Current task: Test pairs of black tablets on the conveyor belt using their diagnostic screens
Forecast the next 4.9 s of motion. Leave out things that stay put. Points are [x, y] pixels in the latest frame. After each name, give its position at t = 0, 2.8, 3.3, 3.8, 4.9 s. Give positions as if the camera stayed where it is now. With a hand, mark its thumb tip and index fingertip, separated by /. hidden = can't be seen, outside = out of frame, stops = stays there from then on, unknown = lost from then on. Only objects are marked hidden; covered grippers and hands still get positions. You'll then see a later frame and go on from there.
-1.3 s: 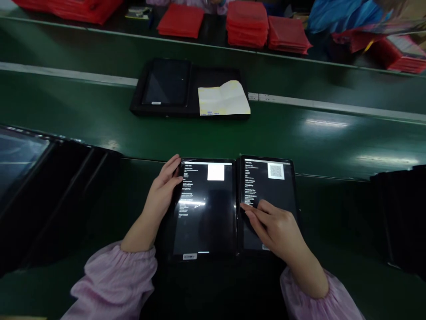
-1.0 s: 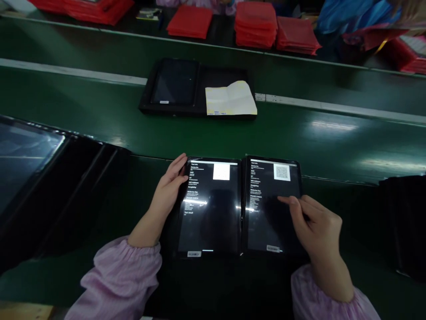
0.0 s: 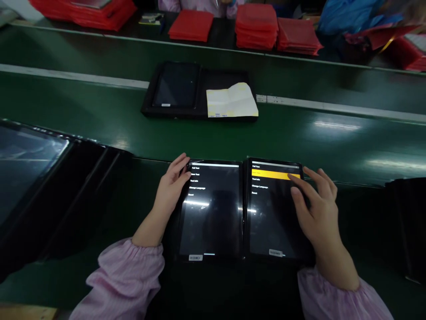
black tablet: [27, 169] outside [157, 275] hidden [292, 215]
black tablet: hidden hidden [114, 262] [171, 231] [214, 214]
right hand: [291, 188]/[284, 176] outside/[91, 194] [188, 285]/[211, 221] unknown

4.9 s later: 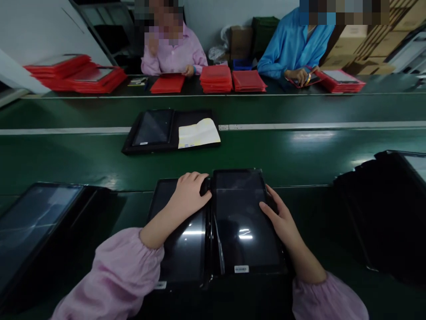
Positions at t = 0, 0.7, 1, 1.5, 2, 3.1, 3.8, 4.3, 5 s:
black tablet: [247, 221] [244, 222] [244, 222] [245, 221] [243, 220] [232, 218] stops
left hand: [206, 189]/[207, 176] [199, 186]/[200, 177] [199, 184]/[199, 178] [173, 179]/[168, 162] [137, 211]/[150, 197] [143, 201]/[150, 192] [162, 214]/[152, 191] [136, 217]/[141, 201] [144, 229]/[149, 208]
right hand: [258, 200]/[260, 185] [255, 191]/[259, 180] [254, 191]/[258, 178] [264, 193]/[259, 177] [260, 196]/[256, 178] [237, 240]/[226, 240] [274, 215]/[263, 198] [253, 237]/[237, 238] [254, 263]/[235, 267]

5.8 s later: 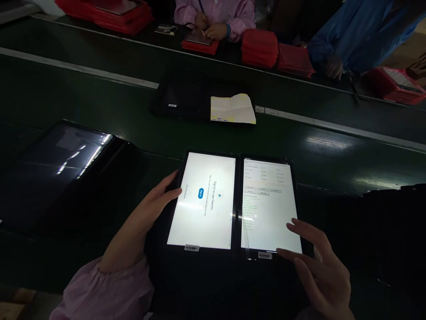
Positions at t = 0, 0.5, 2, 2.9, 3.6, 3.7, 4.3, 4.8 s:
left hand: [181, 184]/[179, 170] [182, 184]/[179, 171] [195, 204]/[177, 170] [197, 199]/[171, 175] [195, 190]/[174, 172] [195, 191]/[174, 174] [194, 193]/[177, 173] [184, 200]/[180, 184]
right hand: [296, 252]/[275, 250] [293, 248]/[273, 245] [294, 245]/[275, 240] [302, 246]/[284, 239] stops

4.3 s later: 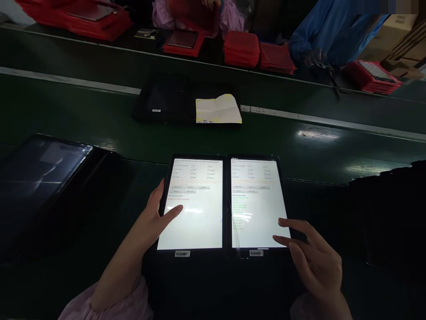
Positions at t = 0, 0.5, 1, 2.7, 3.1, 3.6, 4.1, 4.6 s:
left hand: [181, 197]/[164, 179] [171, 205]/[168, 189] [171, 204]/[163, 187] [163, 217]/[160, 198] [166, 221]/[165, 205] [163, 229]/[160, 206] [165, 232]/[160, 206] [167, 235]/[163, 203]

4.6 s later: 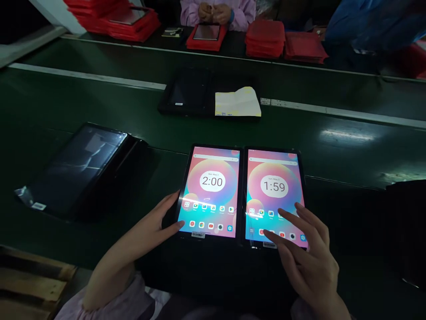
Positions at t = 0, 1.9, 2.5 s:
left hand: [186, 216]/[182, 190] [174, 167]/[174, 178] [175, 168]/[178, 176]
right hand: [279, 236]/[264, 233] [298, 197]/[283, 191] [308, 191]/[293, 186]

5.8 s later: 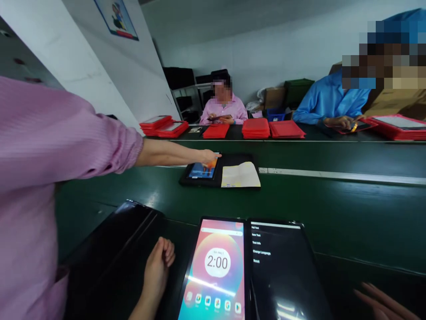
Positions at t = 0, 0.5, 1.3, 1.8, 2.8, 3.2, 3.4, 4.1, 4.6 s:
left hand: [173, 234]/[166, 252] [187, 238]/[189, 225] [180, 315]/[185, 271] [183, 304]/[186, 264] [186, 228]/[192, 227] [185, 229]/[192, 229] stops

